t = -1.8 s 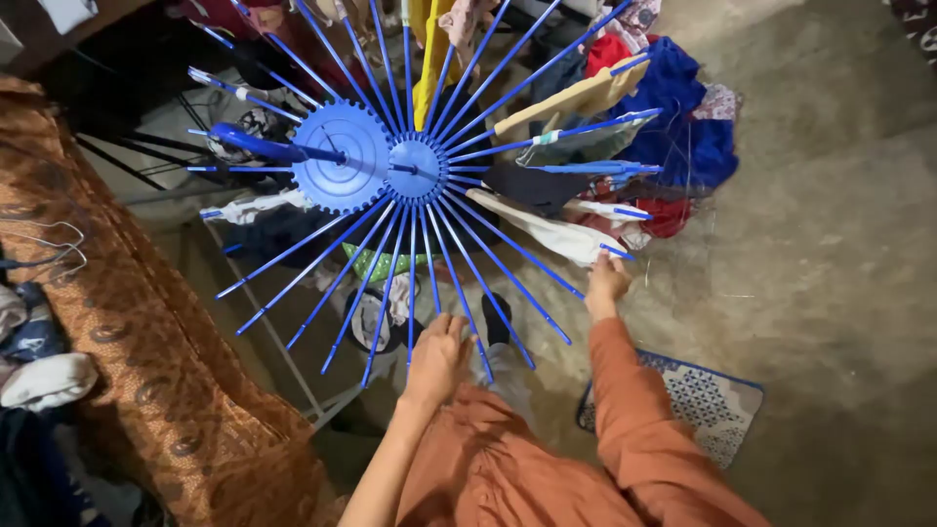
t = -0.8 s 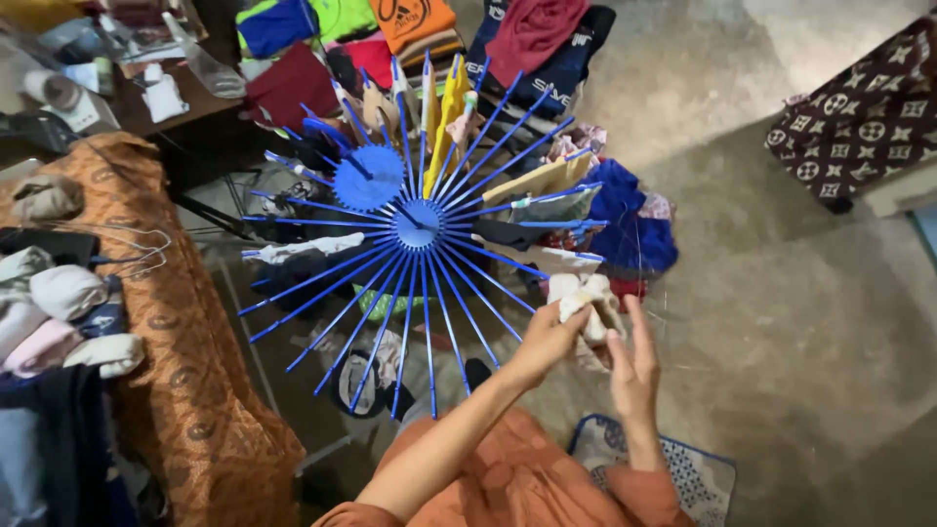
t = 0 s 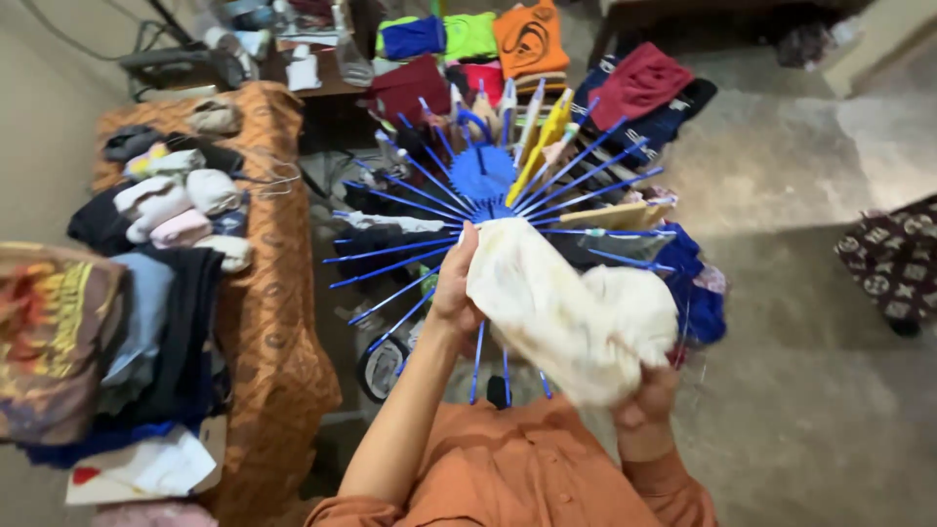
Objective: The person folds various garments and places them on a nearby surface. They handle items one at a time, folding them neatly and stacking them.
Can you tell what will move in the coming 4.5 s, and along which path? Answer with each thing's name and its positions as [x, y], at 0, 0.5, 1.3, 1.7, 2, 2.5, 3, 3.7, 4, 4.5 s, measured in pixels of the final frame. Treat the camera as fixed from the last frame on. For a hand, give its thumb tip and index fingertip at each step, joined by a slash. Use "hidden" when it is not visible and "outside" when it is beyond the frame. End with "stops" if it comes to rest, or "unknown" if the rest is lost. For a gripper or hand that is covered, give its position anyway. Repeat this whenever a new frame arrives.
cream patterned shorts: [571, 310] [588, 313] [553, 392] [729, 197] [528, 371] [505, 258] [461, 358] [229, 381] outside outside
left hand: [468, 228]/[511, 230] [501, 256]/[519, 276] [506, 325]/[499, 313] [546, 267]/[538, 241] [478, 338]/[474, 326] [471, 277]/[437, 273] [449, 393]/[447, 326] [192, 416]/[86, 369] outside outside
right hand: [604, 370]/[594, 338] [592, 371]/[574, 347] [630, 368]/[647, 350] [656, 273]/[656, 256] [608, 364]/[626, 345] [545, 250]/[549, 213] [500, 291]/[469, 258] [222, 343]/[188, 321] outside outside

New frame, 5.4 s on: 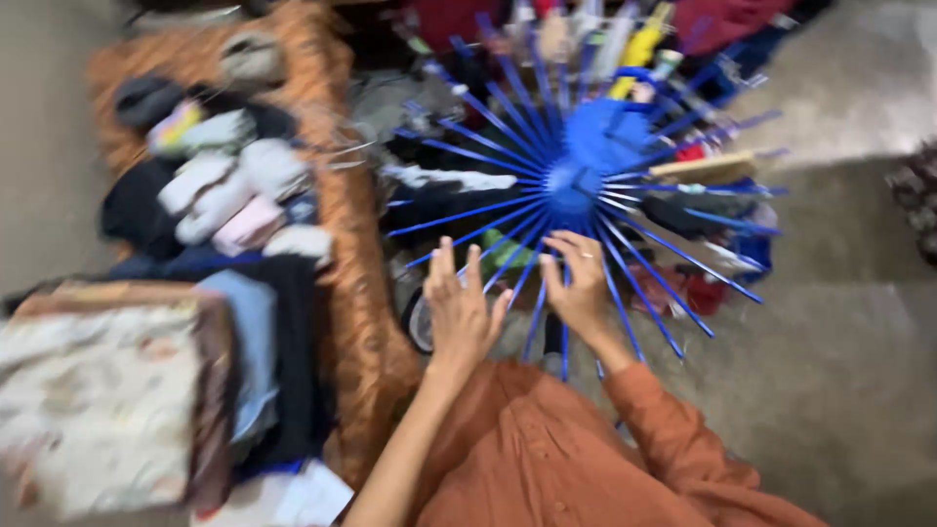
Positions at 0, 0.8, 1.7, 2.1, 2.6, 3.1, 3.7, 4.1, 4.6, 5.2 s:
small white garment: [720, 258] [698, 269] [687, 249] [795, 292] [858, 282] [700, 270] [535, 354] [438, 366] [518, 364] [442, 404]
blue round spoked drying hanger: [574, 187] [568, 183] [564, 177] [563, 181] [523, 175] stops
left hand: [507, 287]/[464, 246] [650, 286]/[655, 253] [647, 292]/[657, 268] [641, 295]/[654, 263] [723, 266]/[705, 275] [690, 322]/[698, 264] [483, 343]/[486, 336] [503, 382]/[494, 366] [429, 372]/[460, 353] [413, 416]/[426, 368]
right hand: [544, 257]/[548, 241] [719, 281]/[711, 279] [688, 247]/[688, 250] [854, 324]/[863, 328] [916, 309]/outside [708, 336]/[733, 314] [598, 338]/[593, 323] [488, 381]/[477, 365] [475, 371]/[454, 360] [578, 414]/[546, 393]

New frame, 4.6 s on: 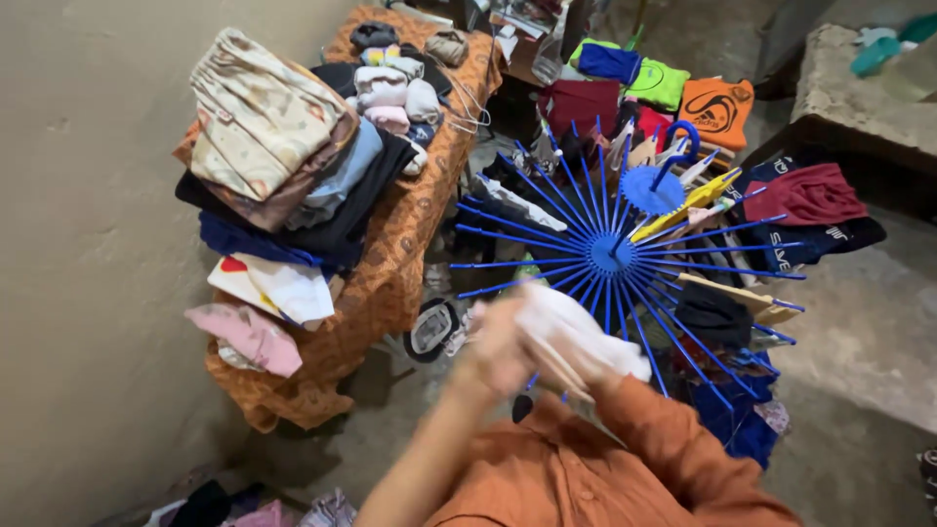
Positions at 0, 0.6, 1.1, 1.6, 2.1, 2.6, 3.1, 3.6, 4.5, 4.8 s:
small white garment: [574, 334] [523, 306] [573, 341] [497, 355] [479, 333] [425, 446] [376, 510] [427, 485] outside outside
left hand: [513, 299]/[541, 300] [509, 292]/[528, 278] [649, 410]/[631, 426] [476, 356]/[495, 362] [306, 277]/[325, 291] [443, 428]/[424, 414] outside outside outside outside
right hand: [544, 316]/[531, 305] [623, 341]/[606, 323] [519, 279]/[507, 268] [446, 345]/[432, 342] [656, 329]/[637, 321] [513, 403]/[493, 398] [377, 428]/[369, 434] [458, 444]/[450, 440] outside outside

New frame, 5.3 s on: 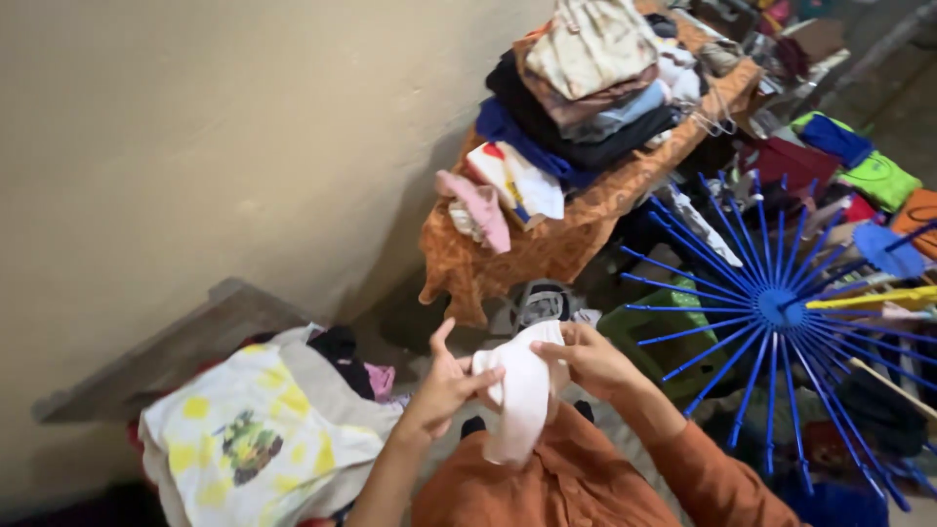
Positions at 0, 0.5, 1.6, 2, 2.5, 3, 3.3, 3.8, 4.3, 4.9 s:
small white garment: [520, 384] outside [621, 87] stops
small black garment: [832, 463] [832, 463] [832, 463] [832, 463] [826, 468] [835, 475] [837, 479] [691, 344] [647, 10] [601, 85]
blue round spoked drying hanger: [780, 307] [780, 307] [780, 307] [780, 307] [773, 363] stops
left hand: [498, 370]/[457, 327] [612, 17]/outside [721, 334]/[738, 312] [786, 422]/[810, 407] [819, 470]/[829, 447] [824, 469]/[848, 426] [863, 458]/[920, 419] [730, 301]/[731, 315] [639, 8]/outside [623, 93]/[622, 65]
right hand: [534, 345]/[522, 345] outside [803, 452]/[810, 453] outside [859, 470]/[903, 484] [904, 489]/[919, 477] outside [770, 333]/[767, 316] [680, 32]/[684, 11] [614, 114]/[633, 78]

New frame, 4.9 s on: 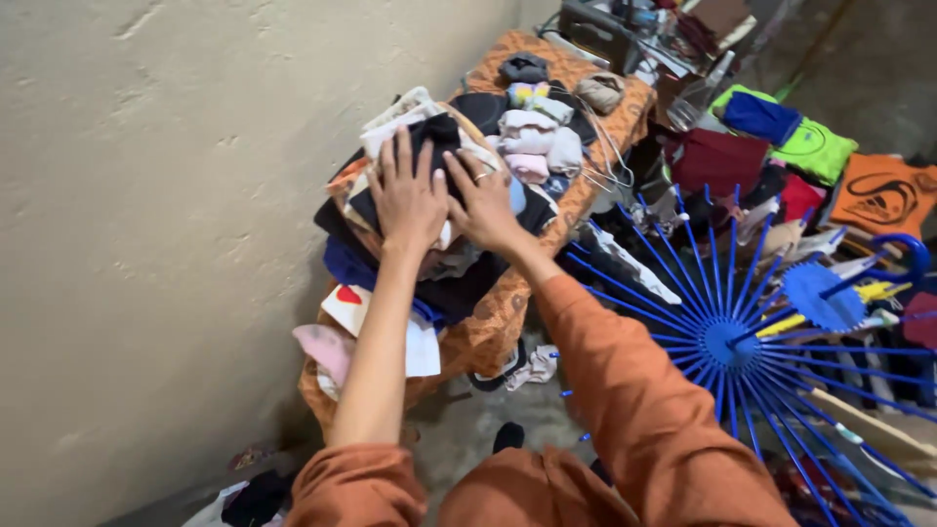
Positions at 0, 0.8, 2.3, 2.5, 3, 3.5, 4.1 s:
blue underwear with printed waistband: [926, 518] [926, 518] outside outside outside outside outside
blue round spoked drying hanger: [728, 344] [728, 344] [835, 387] [771, 382] [745, 368] [731, 391] outside
left hand: [442, 174]/[427, 141] [779, 491]/[798, 454] outside [787, 508]/[824, 473] [644, 478]/[651, 428] [624, 497]/[619, 448] outside
right hand: [443, 198]/[446, 153] outside outside outside outside outside outside

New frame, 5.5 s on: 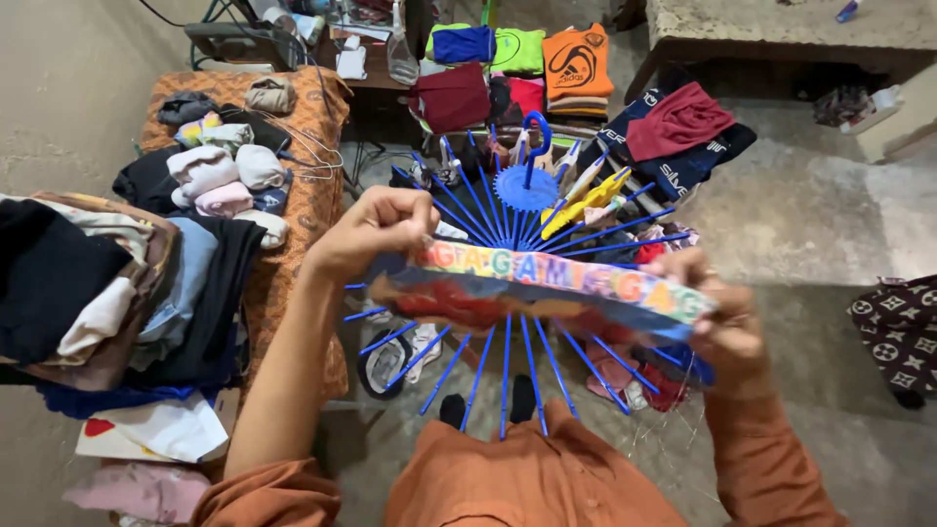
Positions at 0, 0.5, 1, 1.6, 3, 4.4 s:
blue underwear with printed waistband: [542, 293] [545, 271] [509, 347] [524, 255] [492, 264] [389, 358]
left hand: [419, 229]/[407, 241] [475, 208]/[456, 189] [524, 197]/[515, 176] [580, 307]/[579, 300] [467, 288]/[487, 275] [341, 357]/[339, 363]
right hand: [691, 338]/[685, 318] [675, 353]/[667, 339] [529, 423]/[496, 438] [548, 240]/[555, 242] [535, 285]/[531, 241] [410, 364]/[398, 337]

